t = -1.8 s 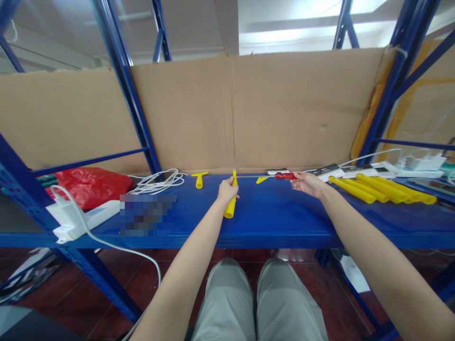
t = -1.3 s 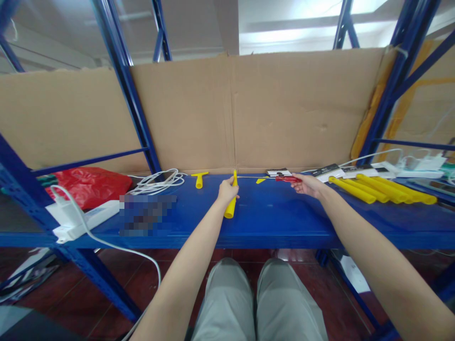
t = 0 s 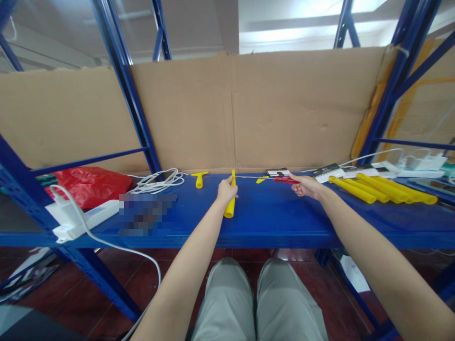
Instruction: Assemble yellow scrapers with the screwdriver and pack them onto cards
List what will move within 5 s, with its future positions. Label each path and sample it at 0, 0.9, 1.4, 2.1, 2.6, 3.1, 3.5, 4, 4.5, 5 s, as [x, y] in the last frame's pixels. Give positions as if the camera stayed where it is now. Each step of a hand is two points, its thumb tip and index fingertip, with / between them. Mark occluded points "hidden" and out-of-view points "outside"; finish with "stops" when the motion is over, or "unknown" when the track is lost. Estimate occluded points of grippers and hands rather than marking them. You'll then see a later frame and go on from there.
right hand: [286, 173]/[290, 180] [287, 171]/[290, 180] [283, 183]/[287, 179] [284, 181]/[287, 179] [284, 177]/[288, 180] [284, 176]/[287, 180] [284, 174]/[289, 177] [285, 180]/[288, 175] [285, 176]/[287, 178] [284, 175]/[288, 178]

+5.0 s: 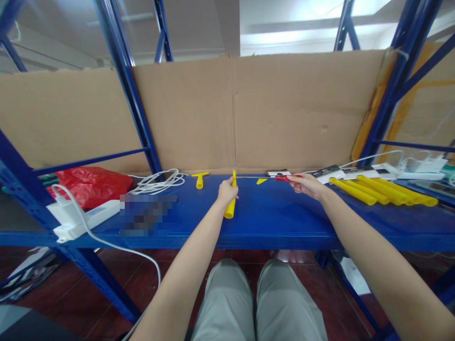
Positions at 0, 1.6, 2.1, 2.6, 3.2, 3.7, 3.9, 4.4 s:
yellow scraper: [231, 198] [239, 197] stops
red-handled screwdriver: [277, 178] [302, 183] [303, 184] stops
left hand: [236, 188]/[234, 177] [240, 193]/[241, 185] [233, 188]/[235, 182] [234, 188]/[236, 182] [234, 188]/[238, 182] [236, 188]/[239, 182] [238, 188]/[242, 182] [243, 189]/[247, 182]
right hand: [284, 176]/[288, 179] [314, 179]/[317, 180] unknown

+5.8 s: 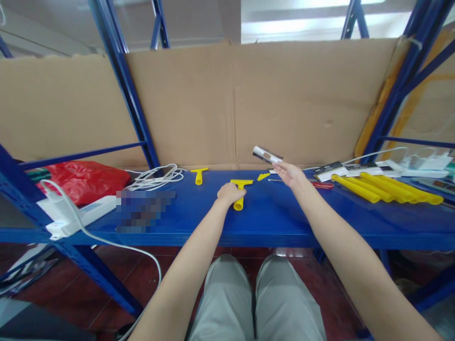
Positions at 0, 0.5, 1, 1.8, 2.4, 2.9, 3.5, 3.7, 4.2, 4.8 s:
yellow scraper: [240, 193] [232, 184] [226, 175] [237, 175] [239, 176] [241, 177] [242, 176] [242, 178] [243, 178] [261, 186]
black and white packaging card: [267, 156] [252, 173] [250, 178] [246, 177] [248, 176] [246, 176] [246, 176] [247, 179] [248, 178] [252, 172]
right hand: [276, 163]/[279, 159] [266, 170]/[263, 171] [261, 173]/[258, 174] [257, 175]/[255, 175] [259, 174]/[258, 173] [257, 176]/[257, 176] [254, 176]/[254, 176] [249, 181]/[249, 178] [247, 180]/[249, 176] [252, 175]/[255, 174]

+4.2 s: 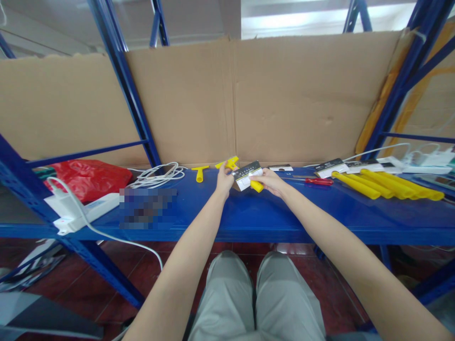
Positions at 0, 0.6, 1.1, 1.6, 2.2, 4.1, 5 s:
yellow scraper: [243, 175] [261, 183] [260, 187] [259, 188] [265, 189] [259, 197] [258, 196]
black and white packaging card: [247, 175] [252, 170] [252, 170] [251, 170] [253, 170] [255, 176] [258, 175]
left hand: [238, 166]/[228, 159] [233, 162]/[247, 169] [250, 173]/[251, 173] [250, 175]/[236, 160] [246, 174]/[240, 171] [242, 175]/[240, 173] [258, 184]/[254, 169]
right hand: [247, 178]/[249, 174] [252, 173]/[255, 172] [251, 174]/[254, 172] [252, 173]/[255, 172] [257, 171]/[261, 170] unknown

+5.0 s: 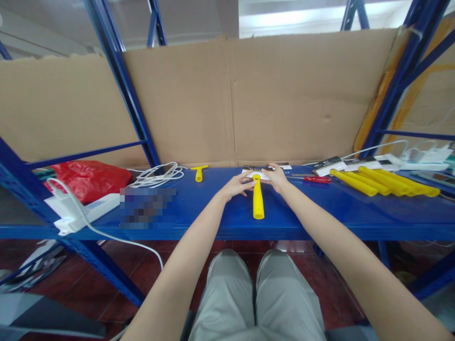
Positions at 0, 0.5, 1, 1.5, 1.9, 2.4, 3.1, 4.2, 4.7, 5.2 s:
yellow scraper: [257, 194] [256, 192] [253, 190] [262, 191] [263, 191] [275, 178] [346, 137] [354, 182] hidden hidden
black and white packaging card: [257, 173] [253, 171] [247, 169] [249, 171] [250, 169] [267, 159] [324, 120] [346, 162] stops
left hand: [256, 183]/[253, 168] [256, 183]/[248, 166] [248, 177]/[242, 165] [249, 172]/[252, 173] [247, 172]/[248, 168] [246, 173]/[248, 170] [246, 175]/[249, 172] [248, 177]/[251, 174] [249, 181]/[252, 179] [247, 183]/[253, 182]
right hand: [260, 170]/[266, 162] [258, 169]/[262, 162] [245, 180]/[249, 171] [252, 184]/[250, 178] [253, 183]/[245, 179] [268, 169]/[263, 165] [328, 130]/[322, 127] [354, 173]/[343, 172] unknown

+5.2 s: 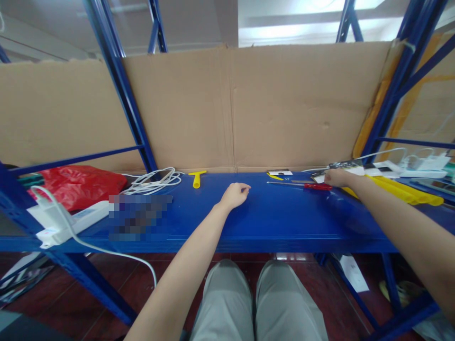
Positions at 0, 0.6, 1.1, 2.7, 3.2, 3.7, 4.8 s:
thin metal scraper blade: [302, 182] [302, 182] [302, 182] hidden [296, 181] [298, 168] [265, 184]
left hand: [247, 190]/[252, 189] [246, 190]/[251, 189] [246, 189]/[252, 189] [246, 189]/[252, 187] [245, 189]/[252, 188] [245, 189]/[252, 188] [234, 186]/[237, 181]
right hand: [327, 181]/[328, 186] [317, 182]/[318, 188] [307, 178]/[303, 180] unknown

